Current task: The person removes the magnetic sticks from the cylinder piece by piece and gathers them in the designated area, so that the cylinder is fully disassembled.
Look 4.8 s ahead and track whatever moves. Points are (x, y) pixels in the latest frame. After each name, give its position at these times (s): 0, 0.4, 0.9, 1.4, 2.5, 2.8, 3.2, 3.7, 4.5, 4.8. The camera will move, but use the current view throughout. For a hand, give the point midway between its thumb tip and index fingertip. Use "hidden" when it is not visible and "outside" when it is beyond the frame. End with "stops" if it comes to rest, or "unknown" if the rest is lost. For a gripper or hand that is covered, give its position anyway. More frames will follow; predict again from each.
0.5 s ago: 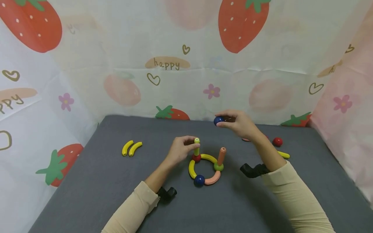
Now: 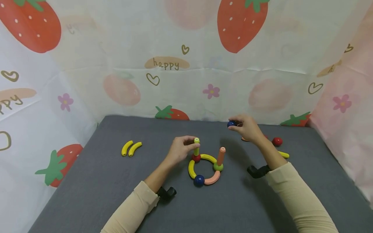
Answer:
blue magnetic ball: (231, 125) (233, 131) (230, 135) stops
left hand: (196, 140) (196, 140) (196, 140) (197, 140) (197, 140) (195, 141) (188, 138) (198, 152) (214, 159) (214, 161)
right hand: (224, 123) (225, 129) (223, 133) (222, 131) (222, 141) (218, 148) (215, 151) stops

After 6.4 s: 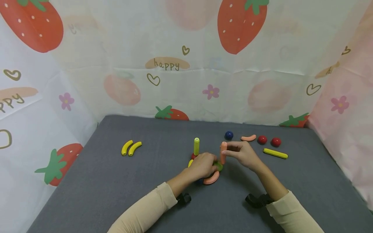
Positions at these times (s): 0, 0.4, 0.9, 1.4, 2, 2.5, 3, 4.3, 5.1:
straight pink magnetic stick: (223, 152) (229, 146) (248, 147) (270, 156) (276, 161) stops
left hand: (212, 165) (211, 165) (212, 164) (213, 164) (214, 163) (215, 161) (200, 160) (195, 154) (195, 154)
right hand: (217, 147) (224, 141) (238, 143) (256, 155) (259, 157) (256, 153) (239, 148) (192, 144) (191, 145)

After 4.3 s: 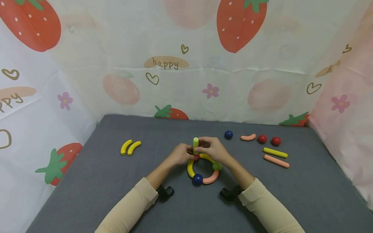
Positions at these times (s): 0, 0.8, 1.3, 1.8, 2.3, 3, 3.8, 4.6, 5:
straight lime-green magnetic stick: (196, 146) (195, 147) (202, 131) (211, 134) (224, 137) (253, 147) (274, 168) stops
right hand: (192, 143) (190, 145) (197, 131) (205, 133) (217, 135) (245, 146) (262, 165) (260, 161) (240, 159)

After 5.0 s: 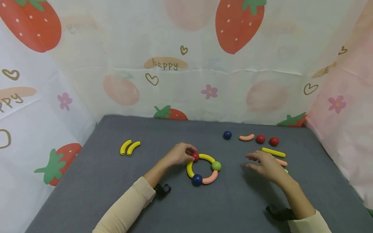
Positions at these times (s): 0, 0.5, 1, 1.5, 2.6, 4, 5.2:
curved yellow magnetic stick: (189, 169) (189, 169) (189, 169) (190, 169) (190, 171) (188, 166) (186, 162)
left hand: (193, 152) (193, 153) (188, 159) (189, 167) (190, 169) (187, 161) (187, 157)
right hand: (239, 159) (204, 169) (192, 176) (192, 176) (193, 176) (194, 176) (194, 152)

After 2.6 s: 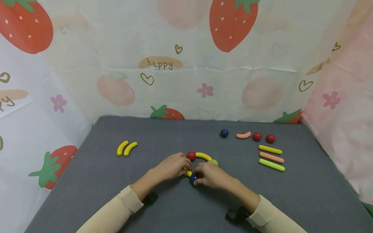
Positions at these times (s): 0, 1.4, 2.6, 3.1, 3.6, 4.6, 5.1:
curved yellow magnetic stick: (187, 170) (185, 166) (183, 162) (183, 162) (183, 161) (166, 152) (137, 148)
left hand: (188, 168) (184, 160) (185, 156) (185, 157) (183, 157) (168, 148) (141, 143)
right hand: (190, 176) (191, 176) (192, 151) (189, 153) stops

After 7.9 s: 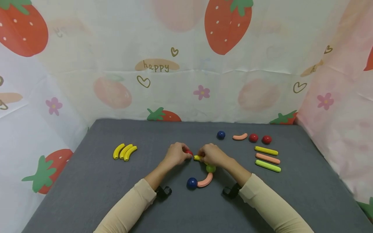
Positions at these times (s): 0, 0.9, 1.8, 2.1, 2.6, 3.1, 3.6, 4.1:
red magnetic ball: (188, 153) (188, 133) (193, 130) stops
curved yellow magnetic stick: (200, 159) (201, 159) (202, 159) (202, 159) (203, 159) (195, 162) (188, 167) (184, 166)
left hand: (188, 150) (186, 135) (188, 143) (192, 149) (200, 155) (191, 160) (191, 162) (185, 161)
right hand: (196, 156) (196, 156) (197, 156) (200, 158) (206, 165) (202, 162) (195, 160) (195, 162)

